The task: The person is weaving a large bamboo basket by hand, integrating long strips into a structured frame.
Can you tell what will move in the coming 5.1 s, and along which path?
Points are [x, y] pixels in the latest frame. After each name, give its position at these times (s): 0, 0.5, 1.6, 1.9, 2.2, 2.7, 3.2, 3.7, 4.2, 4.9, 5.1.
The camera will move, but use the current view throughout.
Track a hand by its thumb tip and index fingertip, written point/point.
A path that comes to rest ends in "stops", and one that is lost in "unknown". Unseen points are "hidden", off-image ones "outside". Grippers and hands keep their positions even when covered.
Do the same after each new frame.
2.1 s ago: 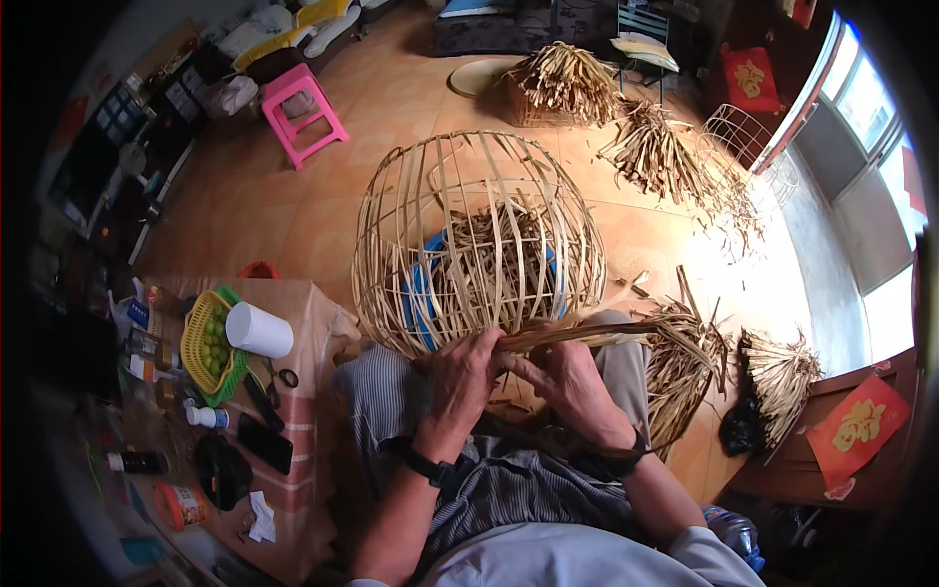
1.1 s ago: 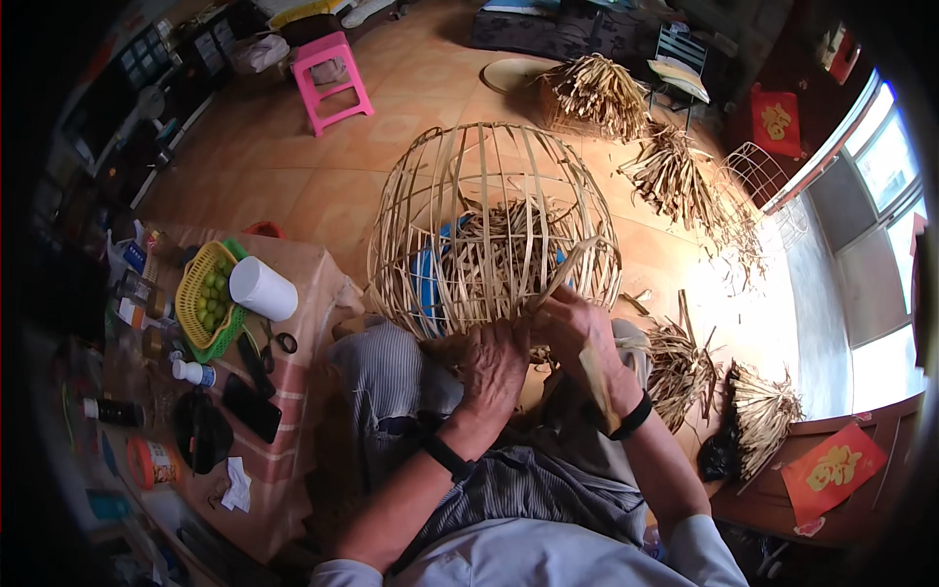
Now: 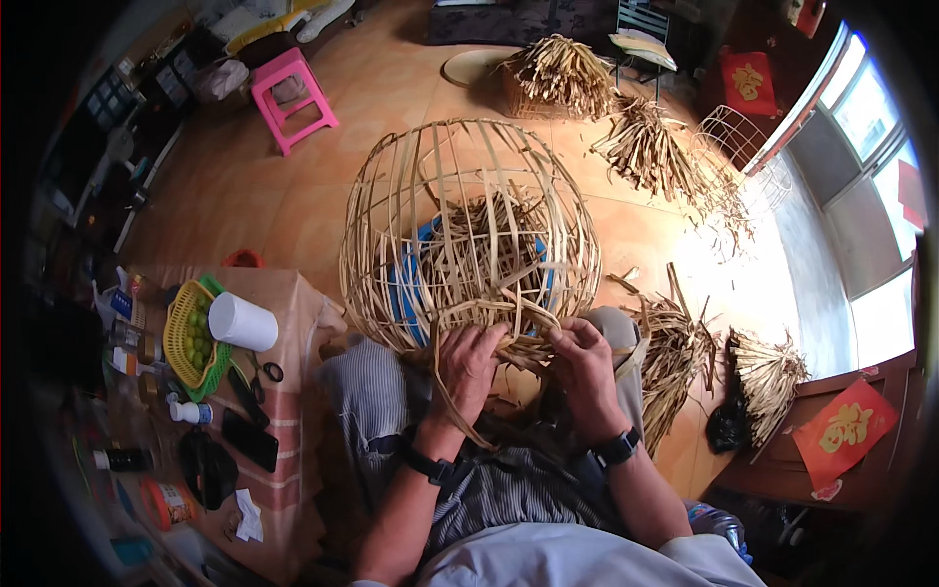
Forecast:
large woven basket frame: [471, 239] [478, 230] [477, 239] [472, 238] [471, 240] [460, 243] [453, 243] [460, 239] stops
bunch of long weaving strips: [528, 311] [514, 283] [502, 321] [515, 322] [542, 369] [569, 344] [560, 344] [476, 386] [591, 292] [538, 268] [520, 250]
left hand: [493, 355]/[504, 326] [493, 334]/[499, 306] [417, 312]/[432, 328] [460, 340]/[465, 326] [459, 339]/[469, 324] [461, 339]/[474, 326] [468, 333]/[478, 321] [469, 333]/[473, 320] [479, 347]/[476, 329] [480, 348]/[467, 305] [481, 351]/[471, 307]
right hand: [555, 335]/[556, 329] [520, 299]/[527, 297] [526, 344]/[519, 349] [544, 338]/[531, 360] [617, 346]/[596, 348] [679, 342]/[671, 324] [651, 380]/[646, 377] [496, 445]/[502, 434] [667, 324]/[653, 343] [528, 261]/[520, 263] [490, 271]/[483, 267]

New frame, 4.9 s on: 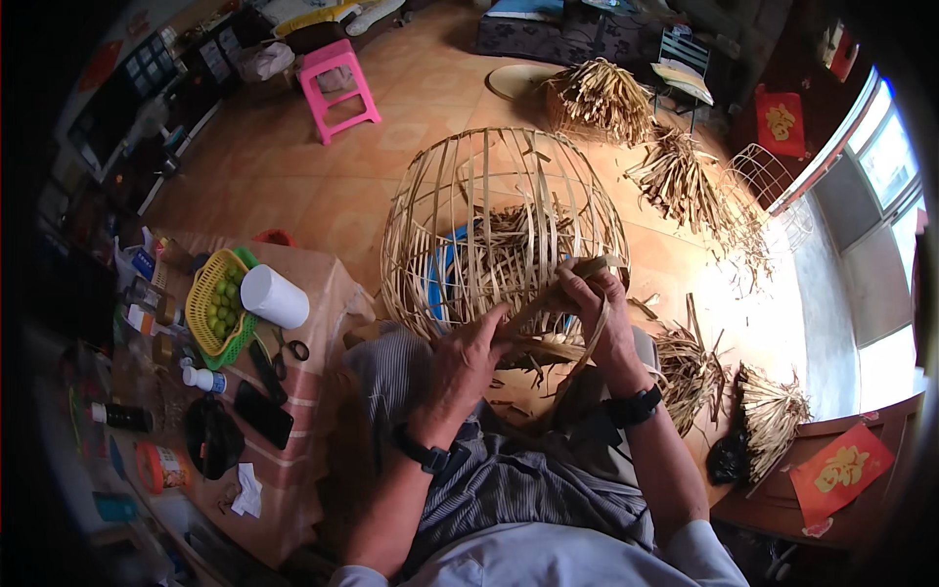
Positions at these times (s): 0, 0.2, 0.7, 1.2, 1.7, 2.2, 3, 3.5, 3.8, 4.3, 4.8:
bunch of long weaving strips: [572, 279] [558, 260] [542, 293] [538, 290] [561, 329] [568, 311] [551, 322] [554, 325] [554, 326] [566, 335] [560, 356]
left hand: [508, 349]/[501, 307] [508, 353]/[505, 309] [510, 339]/[510, 329] [499, 344]/[506, 333] [495, 351]/[508, 323] [413, 297]/[445, 324] [503, 339]/[507, 321] [472, 342]/[485, 329] [507, 350]/[519, 338] [503, 362]/[515, 339] [523, 378]/[523, 355]
right hand: [565, 271]/[557, 272] [530, 276]/[523, 271] [527, 329]/[524, 321] [517, 332]/[520, 310] [582, 346]/[591, 345] [582, 321]/[594, 304] [541, 353]/[553, 333] [555, 350]/[565, 356] [558, 350]/[571, 356] [547, 371]/[559, 363] [541, 380]/[543, 347]

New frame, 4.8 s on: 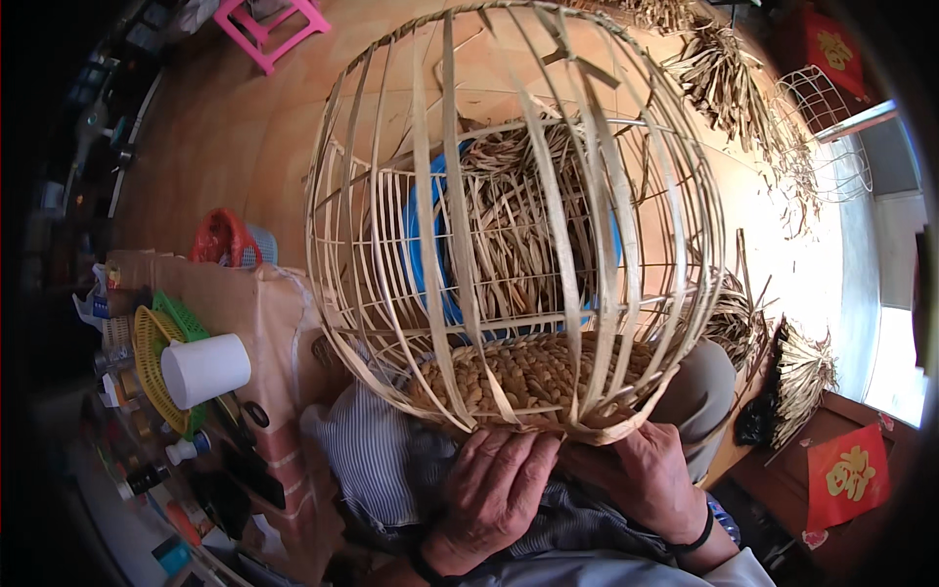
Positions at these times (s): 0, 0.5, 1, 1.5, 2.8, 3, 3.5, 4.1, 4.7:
large woven basket frame: [514, 227] [498, 234] [504, 241] [542, 258] [514, 254] [509, 250] [519, 263] [508, 249] [522, 225]
bunch of long weaving strips: [602, 431] [567, 440] [623, 449] [642, 428] [576, 405] [568, 422] [608, 493] [678, 366] [619, 362]
left hand: [547, 457]/[548, 434] [546, 476]/[555, 435] [525, 452]/[540, 417] [525, 427]/[558, 406] [533, 399]/[533, 384] [535, 397]/[533, 382] [524, 411]/[547, 389] [550, 401]/[534, 379] [560, 379]/[540, 353]
right hand: [572, 462]/[578, 422] [642, 434]/[640, 436] [748, 416]/[722, 414] [606, 471]/[630, 446] [573, 425]/[593, 412] [580, 454]/[593, 449] [621, 574]/[624, 553] [600, 422]/[589, 396] [580, 403]/[569, 379]

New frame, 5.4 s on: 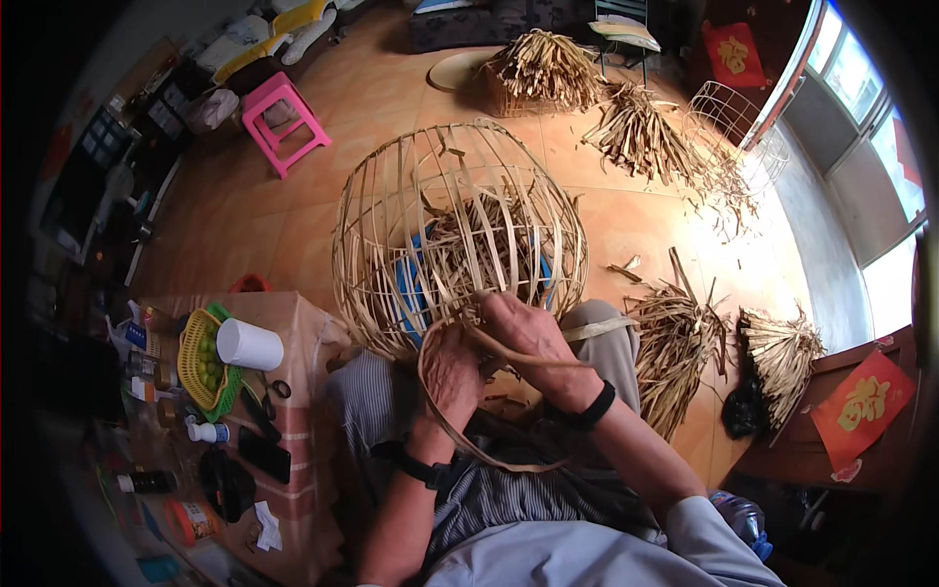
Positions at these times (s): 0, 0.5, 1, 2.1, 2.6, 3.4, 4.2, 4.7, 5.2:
bunch of long weaving strips: [484, 338] [498, 325] [541, 338] [571, 357] [568, 370] [557, 357] [598, 298] [555, 271] [538, 283]
left hand: [498, 356]/[484, 330] [480, 358]/[478, 325] [462, 352]/[469, 326] [491, 336]/[503, 320] [489, 334]/[499, 322] [481, 362]/[494, 322] [507, 343]/[502, 326] [512, 356]/[493, 299] [491, 342]/[485, 308]
right hand: [484, 332]/[484, 311] [531, 340]/[544, 327] [608, 311]/[598, 324] [673, 355]/[658, 374] [639, 412]/[638, 416] [624, 364]/[644, 336] [609, 342]/[599, 331] [525, 272]/[517, 274] [509, 309]/[500, 293]

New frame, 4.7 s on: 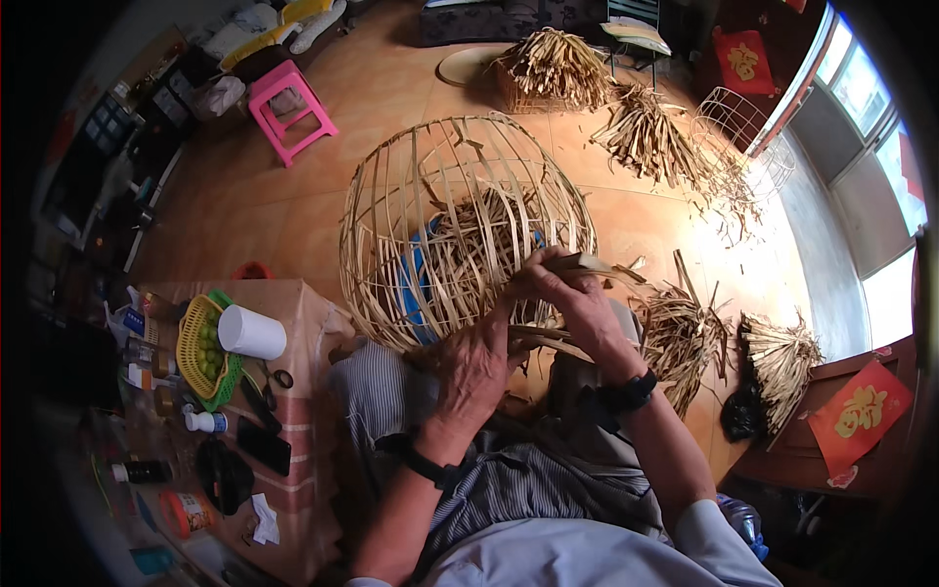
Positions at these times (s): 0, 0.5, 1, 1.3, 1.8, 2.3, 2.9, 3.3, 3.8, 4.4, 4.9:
bunch of long weaving strips: [565, 267] [547, 279] [536, 321] [548, 314] [549, 322] [535, 337] [516, 308] [533, 315] [543, 308] [564, 325] [537, 372]
left hand: [519, 351]/[502, 293] [498, 337]/[493, 303] [489, 347]/[498, 324] [485, 349]/[499, 327] [485, 346]/[500, 327] [490, 345]/[503, 325] [492, 354]/[501, 318] [488, 365]/[497, 310] [480, 329]/[492, 308] [494, 331]/[512, 305] [489, 334]/[506, 310]
right hand: [537, 267]/[527, 270] [518, 304]/[509, 288] [500, 314]/[501, 300] [520, 323]/[518, 304] [513, 314]/[518, 293] [524, 318]/[538, 298] [568, 325]/[567, 326] [591, 340]/[581, 349] [581, 336]/[588, 351] [615, 307]/[604, 314] [584, 337]/[556, 360]

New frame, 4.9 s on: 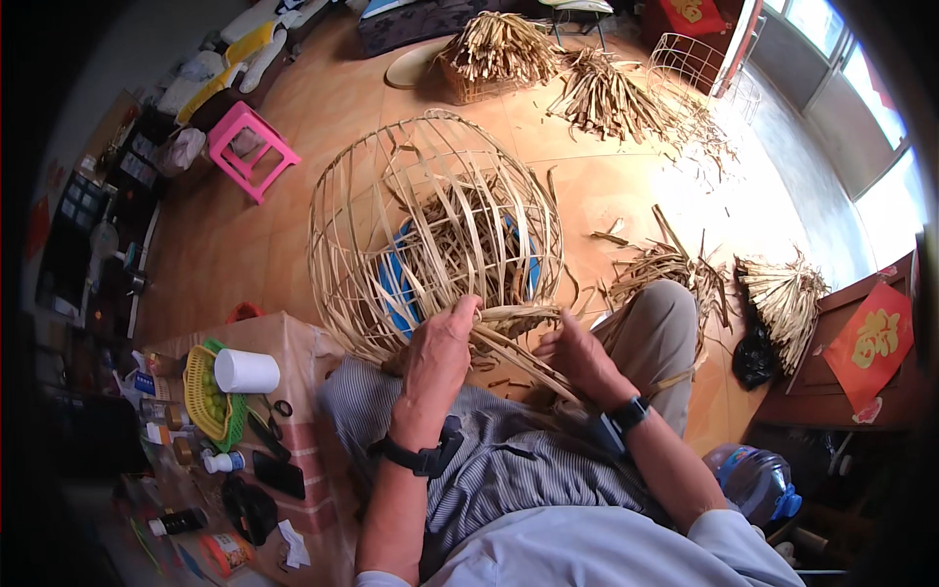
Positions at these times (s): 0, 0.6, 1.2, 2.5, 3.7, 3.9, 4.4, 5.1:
bunch of long weaving strips: [521, 357] [566, 330] [528, 244] [489, 302] [480, 312] [491, 306] [487, 307] [489, 326]
left hand: [463, 328]/[476, 301] [484, 334]/[479, 309] [489, 330]/[473, 290] [490, 330]/[496, 311] [477, 344]/[479, 309] [476, 339]/[478, 302] [479, 345]/[479, 324] [473, 344]/[481, 312]
right hand: [565, 313]/[543, 341] [656, 322]/[638, 347] [496, 258]/[495, 264] [493, 296]/[499, 290] [508, 318]/[512, 317] [533, 314]/[532, 319] [509, 318]/[508, 306] [566, 298]/[558, 328]

